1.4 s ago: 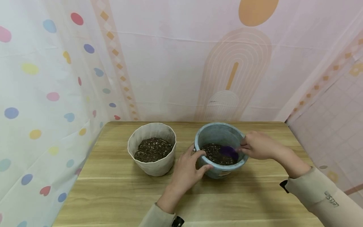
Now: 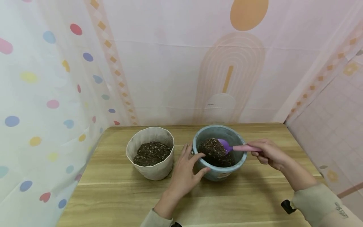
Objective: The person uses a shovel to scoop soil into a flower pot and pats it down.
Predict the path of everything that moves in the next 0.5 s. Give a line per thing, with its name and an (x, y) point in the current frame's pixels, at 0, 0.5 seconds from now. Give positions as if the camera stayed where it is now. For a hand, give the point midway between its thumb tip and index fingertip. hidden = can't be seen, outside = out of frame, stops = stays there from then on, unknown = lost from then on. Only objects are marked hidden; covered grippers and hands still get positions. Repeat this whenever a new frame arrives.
purple shovel with pink handle: (231, 148) (227, 142)
left hand: (199, 161) (188, 158)
right hand: (232, 145) (228, 138)

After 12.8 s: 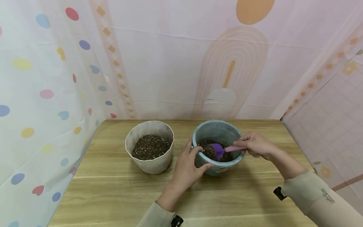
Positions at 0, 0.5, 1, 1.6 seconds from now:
purple shovel with pink handle: (224, 150) (228, 148) (231, 146) (221, 137)
left hand: (199, 157) (199, 157) (199, 156) (181, 151)
right hand: (225, 147) (232, 147) (237, 145) (227, 136)

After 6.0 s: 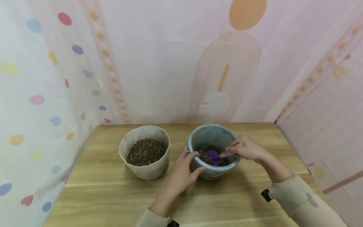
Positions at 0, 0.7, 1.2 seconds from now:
purple shovel with pink handle: (220, 156) (223, 151) (227, 149)
right hand: (215, 152) (224, 147) (227, 147)

